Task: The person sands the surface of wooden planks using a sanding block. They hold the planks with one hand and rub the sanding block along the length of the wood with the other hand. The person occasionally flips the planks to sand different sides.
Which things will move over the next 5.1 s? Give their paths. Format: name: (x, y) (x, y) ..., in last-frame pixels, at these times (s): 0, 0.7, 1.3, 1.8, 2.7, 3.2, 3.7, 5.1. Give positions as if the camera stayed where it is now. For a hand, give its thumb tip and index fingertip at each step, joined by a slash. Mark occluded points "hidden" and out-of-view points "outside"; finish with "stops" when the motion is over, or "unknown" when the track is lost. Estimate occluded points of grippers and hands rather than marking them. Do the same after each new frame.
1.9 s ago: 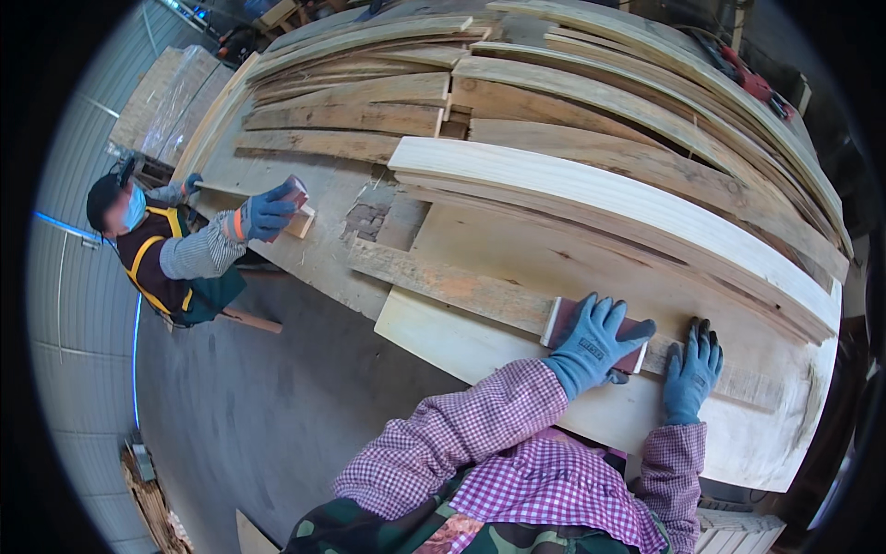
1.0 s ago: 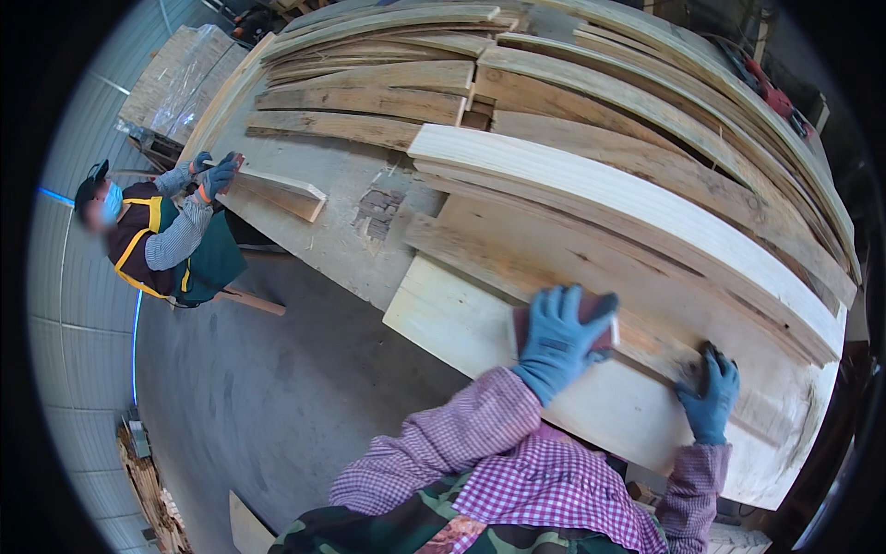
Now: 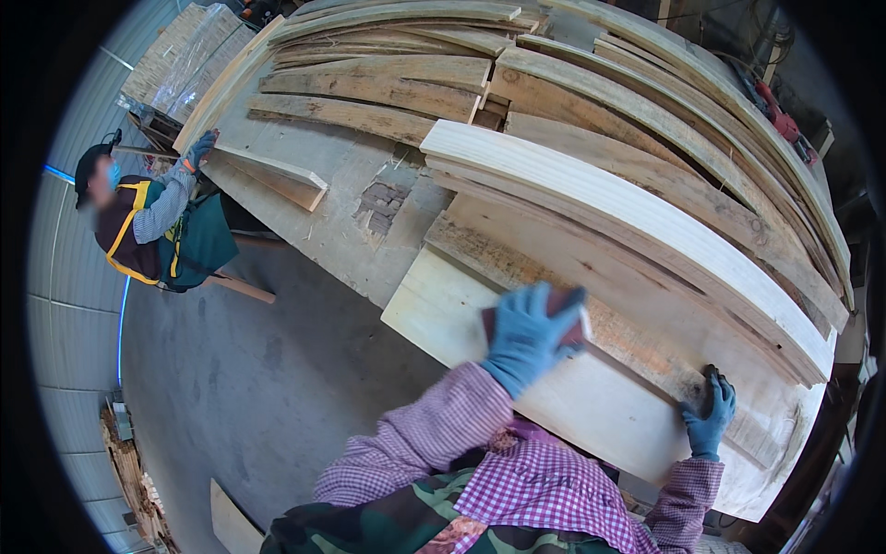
sanding block with maroon sandpaper: (537, 323) (491, 316) (492, 305) (383, 228) (488, 303) (406, 243) (378, 245) (382, 228)
narrow rough wooden plank: (616, 341) (592, 328) (586, 328) (577, 323) (585, 329) (578, 322) stops
left hand: (574, 348)/(578, 298) (535, 338)/(532, 285) (536, 319)/(525, 268) (419, 223)/(391, 193) (531, 319)/(522, 269) (435, 239)/(417, 202) (412, 242)/(388, 207) (419, 226)/(396, 196)
right hand: (683, 406)/(712, 373) (671, 402)/(698, 370) (662, 399)/(690, 368) stops

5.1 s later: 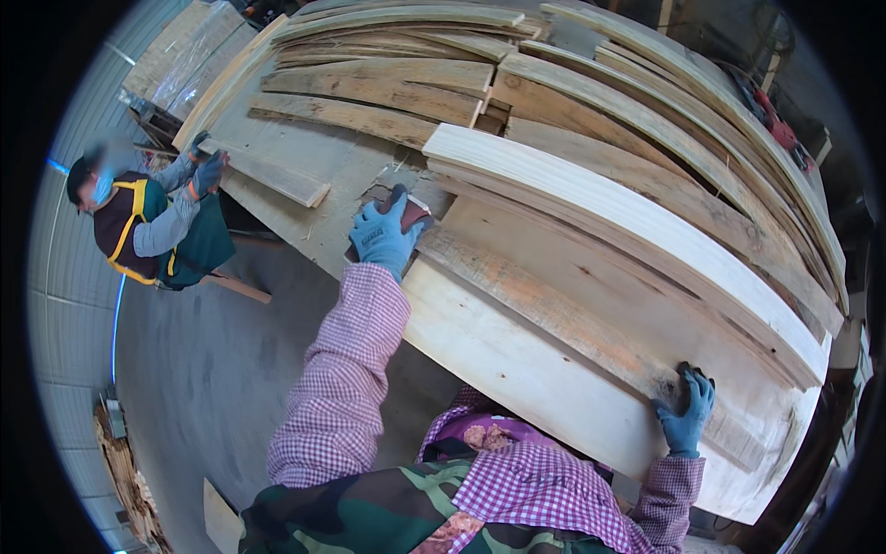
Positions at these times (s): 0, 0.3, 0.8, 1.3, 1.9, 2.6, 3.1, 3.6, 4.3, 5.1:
sanding block with maroon sandpaper: (390, 226) (511, 314) (424, 248) (392, 229) (428, 235) (515, 282) (533, 305) (449, 230) (545, 299) (555, 310)
narrow rough wooden plank: (579, 325) (589, 337) (585, 330) (581, 327) (593, 326) (594, 331) (591, 341) (598, 330) (621, 349) (624, 345)
left hand: (426, 226)/(405, 195) (553, 336)/(551, 283) (459, 255)/(441, 212) (425, 231)/(405, 197) (463, 247)/(452, 209) (536, 300)/(550, 260) (555, 330)/(577, 289) (480, 251)/(478, 209) (567, 323)/(580, 281) (579, 335)/(600, 294)

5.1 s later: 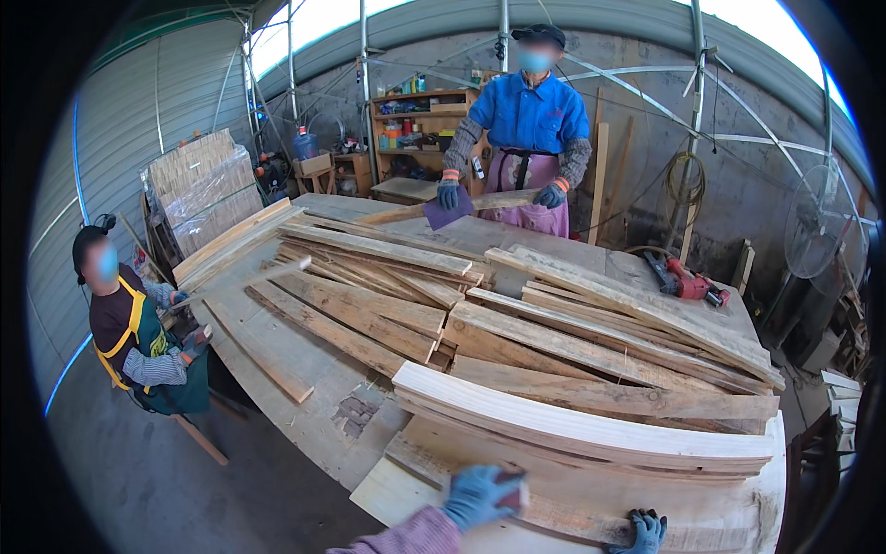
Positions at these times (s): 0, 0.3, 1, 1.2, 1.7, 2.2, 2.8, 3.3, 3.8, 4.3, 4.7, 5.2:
sanding block with maroon sandpaper: (490, 494) (380, 428) (381, 433) (435, 469) (412, 447) (516, 516) (437, 472) (396, 457) (433, 485) (508, 531) (400, 466) (419, 470)
narrow rough wooden plank: (561, 514) (547, 511) (539, 513) (545, 514) (542, 513) (569, 522) (541, 517) (530, 512) (543, 515) (553, 519) (533, 514) (535, 514)
left hand: (513, 511)/(525, 477) (406, 436)/(390, 410) (411, 443)/(398, 411) (462, 480)/(460, 445) (439, 460)/(435, 430) (530, 548)/(554, 508) (472, 517)/(470, 464) (434, 483)/(424, 443) (471, 522)/(466, 482) outside/(543, 526) (440, 486)/(424, 450) (458, 498)/(448, 460)

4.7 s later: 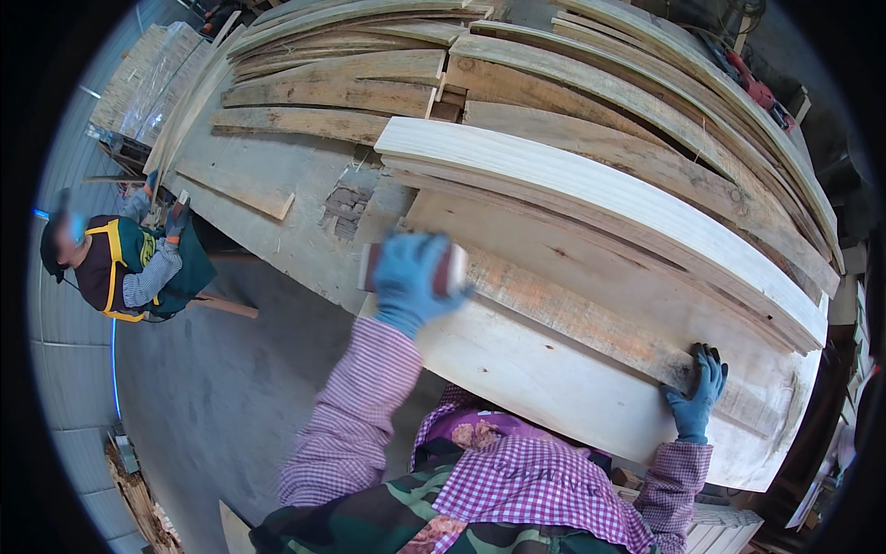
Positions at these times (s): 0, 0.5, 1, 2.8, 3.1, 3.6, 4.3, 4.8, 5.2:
sanding block with maroon sandpaper: (413, 269) (438, 269) (527, 314) (395, 252) (490, 283) (404, 243) (406, 238) (517, 315) (491, 314)
narrow rough wooden plank: (581, 319) (582, 318) (609, 331) (571, 313) (588, 304) (551, 282) (574, 305) (599, 319) (595, 318)
left hand: (468, 289)/(441, 240) (492, 304)/(475, 250) (558, 377)/(572, 323) (476, 278)/(440, 231) (548, 318)/(528, 261) (478, 267)/(441, 213) (476, 268)/(439, 227) (556, 372)/(556, 297) (548, 351)/(525, 282)

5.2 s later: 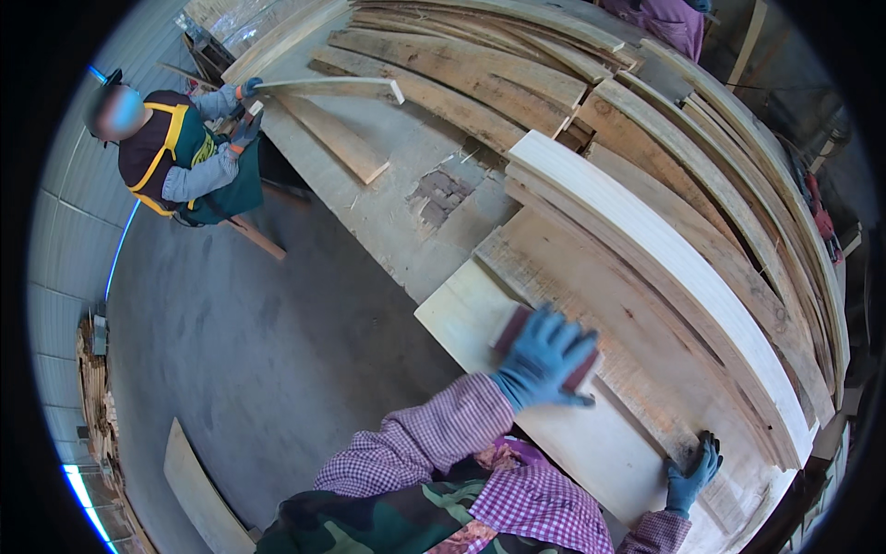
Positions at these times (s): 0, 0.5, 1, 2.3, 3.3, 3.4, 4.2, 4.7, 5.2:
sanding block with maroon sandpaper: (547, 348) (496, 301) (504, 263) (483, 247) (515, 277) (559, 334) (617, 374) stops
narrow rough wooden plank: (620, 379) (615, 363) (599, 380) (593, 368) (602, 378) (612, 387) (648, 412) stops
left hand: (587, 398)/(589, 329) (523, 343)/(526, 265) (543, 319)/(547, 251) (496, 290)/(510, 225) (535, 323)/(547, 259) (566, 379)/(593, 317) (650, 435)/(668, 361) (505, 271)/(531, 295) (558, 319)/(583, 312)
right hand: (670, 461)/(708, 436) (669, 452)/(705, 431) (660, 462)/(695, 440) (662, 459)/(697, 436) (658, 460)/(696, 436) (657, 461)/(695, 437) (665, 421)/(676, 389) (529, 422)/(544, 355) (547, 405)/(546, 363)

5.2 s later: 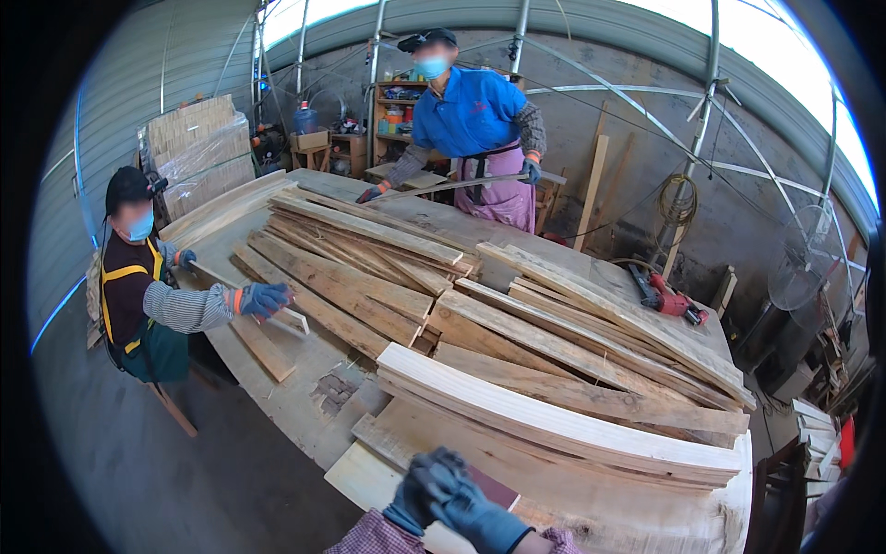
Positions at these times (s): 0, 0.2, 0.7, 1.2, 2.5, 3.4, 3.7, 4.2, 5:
left hand: (423, 464)/(441, 456) (412, 456)/(451, 458) (408, 449)/(437, 448) (431, 460)/(460, 460) (421, 462)/(454, 461) (439, 465)/(468, 469) (448, 459)/(464, 464) (446, 458)/(466, 464) (435, 461)/(464, 464)
right hand: (429, 517)/(417, 489) (430, 496)/(414, 457) outside/(441, 543) (699, 532)/outside (667, 546)/outside (484, 487)/(451, 486) (481, 489)/(451, 486) (484, 490)/(453, 485) (498, 535)/(381, 544)

